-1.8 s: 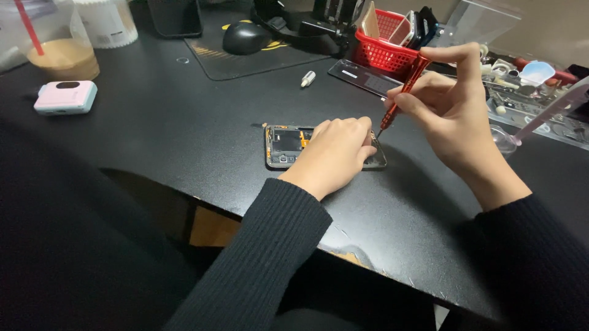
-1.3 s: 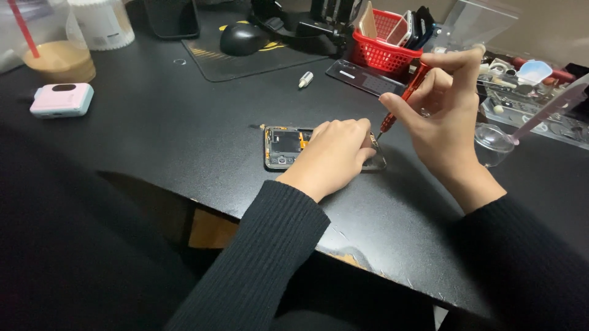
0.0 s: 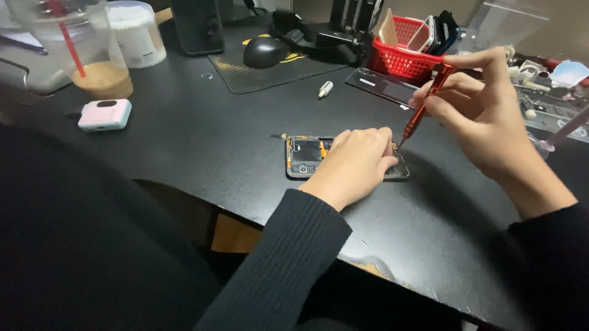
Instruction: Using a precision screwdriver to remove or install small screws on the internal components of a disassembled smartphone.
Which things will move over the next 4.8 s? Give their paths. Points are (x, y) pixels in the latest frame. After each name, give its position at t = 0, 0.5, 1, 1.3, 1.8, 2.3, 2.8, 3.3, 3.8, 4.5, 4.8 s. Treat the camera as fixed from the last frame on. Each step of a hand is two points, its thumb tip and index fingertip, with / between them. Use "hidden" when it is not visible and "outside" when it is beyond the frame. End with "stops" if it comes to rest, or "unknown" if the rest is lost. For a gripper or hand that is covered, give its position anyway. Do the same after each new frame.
left hand: (395, 159)/(383, 159) (395, 159)/(384, 160) (396, 159)/(386, 161) (395, 159)/(386, 161) (394, 159)/(386, 161) (394, 159)/(386, 160) (397, 154)/(385, 159) (392, 141)/(384, 155) (365, 154)/(383, 153) (385, 145)/(384, 155) (372, 158)/(385, 156)
right hand: (428, 100)/(449, 69) (425, 103)/(457, 71) (423, 101)/(452, 72) (431, 104)/(452, 71) (420, 102)/(448, 69) stops

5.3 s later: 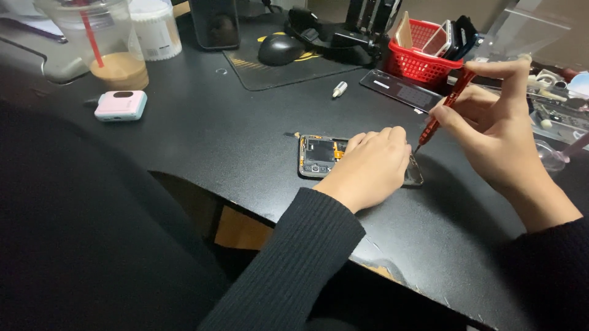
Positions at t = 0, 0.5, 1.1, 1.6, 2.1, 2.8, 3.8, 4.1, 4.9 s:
red precision screwdriver: (444, 108) (443, 108) (443, 108) (452, 101) (477, 93) (468, 99) (471, 91) (449, 105) (443, 108)
left hand: (406, 147)/(398, 156) (410, 149)/(400, 161) (399, 153)/(399, 156) (409, 151)/(398, 151) (410, 116)/(400, 122) (401, 104)/(392, 113) (414, 110)/(416, 155) (418, 113)/(413, 168) (418, 116)/(409, 162)
right hand: (436, 112)/(471, 77) (442, 112)/(467, 75) (435, 114)/(471, 75) (443, 101)/(486, 65) (476, 87)/(521, 80) (470, 92)/(509, 96) (462, 93)/(512, 61) (437, 112)/(481, 72) (428, 122)/(469, 83)

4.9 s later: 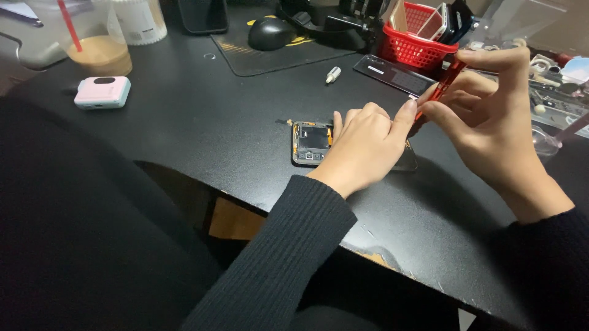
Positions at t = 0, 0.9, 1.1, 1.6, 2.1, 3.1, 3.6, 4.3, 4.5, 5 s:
left hand: (412, 101)/(403, 150) (416, 171)/(398, 127) (417, 172)/(399, 135) (414, 171)/(396, 134) (419, 172)/(395, 121) (417, 174)/(395, 124) (419, 172)/(395, 127) (417, 172)/(396, 123) (418, 172)/(397, 121) (420, 173)/(396, 117)
right hand: (423, 108)/(465, 67) (415, 98)/(466, 60) (419, 93)/(452, 57) (438, 94)/(461, 61) (422, 98)/(462, 62) (430, 95)/(466, 61) (422, 91)/(471, 61) (438, 98)/(464, 61) (434, 99)/(467, 61) (419, 93)/(470, 63)

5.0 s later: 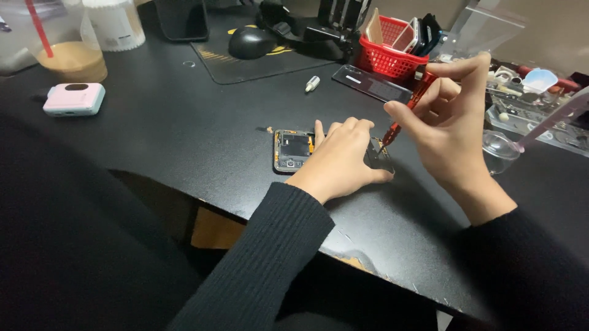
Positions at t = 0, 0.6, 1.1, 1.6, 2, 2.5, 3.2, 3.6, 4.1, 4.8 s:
right hand: (390, 103)/(434, 77) (409, 105)/(430, 76) (403, 108)/(431, 75) (393, 107)/(432, 77) (408, 106)/(425, 76) (397, 111)/(428, 76) (402, 103)/(409, 73) (398, 107)/(428, 75) stops

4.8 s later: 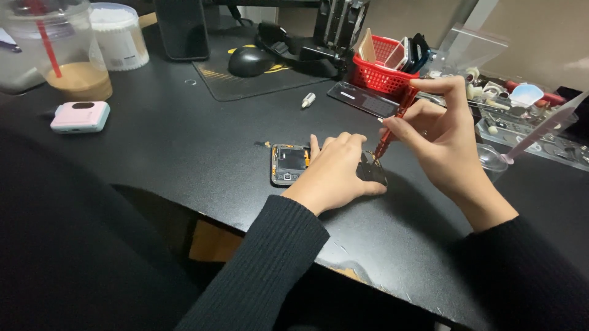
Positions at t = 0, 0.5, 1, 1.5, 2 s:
right hand: (388, 124)/(413, 92) (398, 117)/(407, 93) (389, 121)/(414, 93) (385, 121)/(416, 96) (392, 129)/(413, 95)

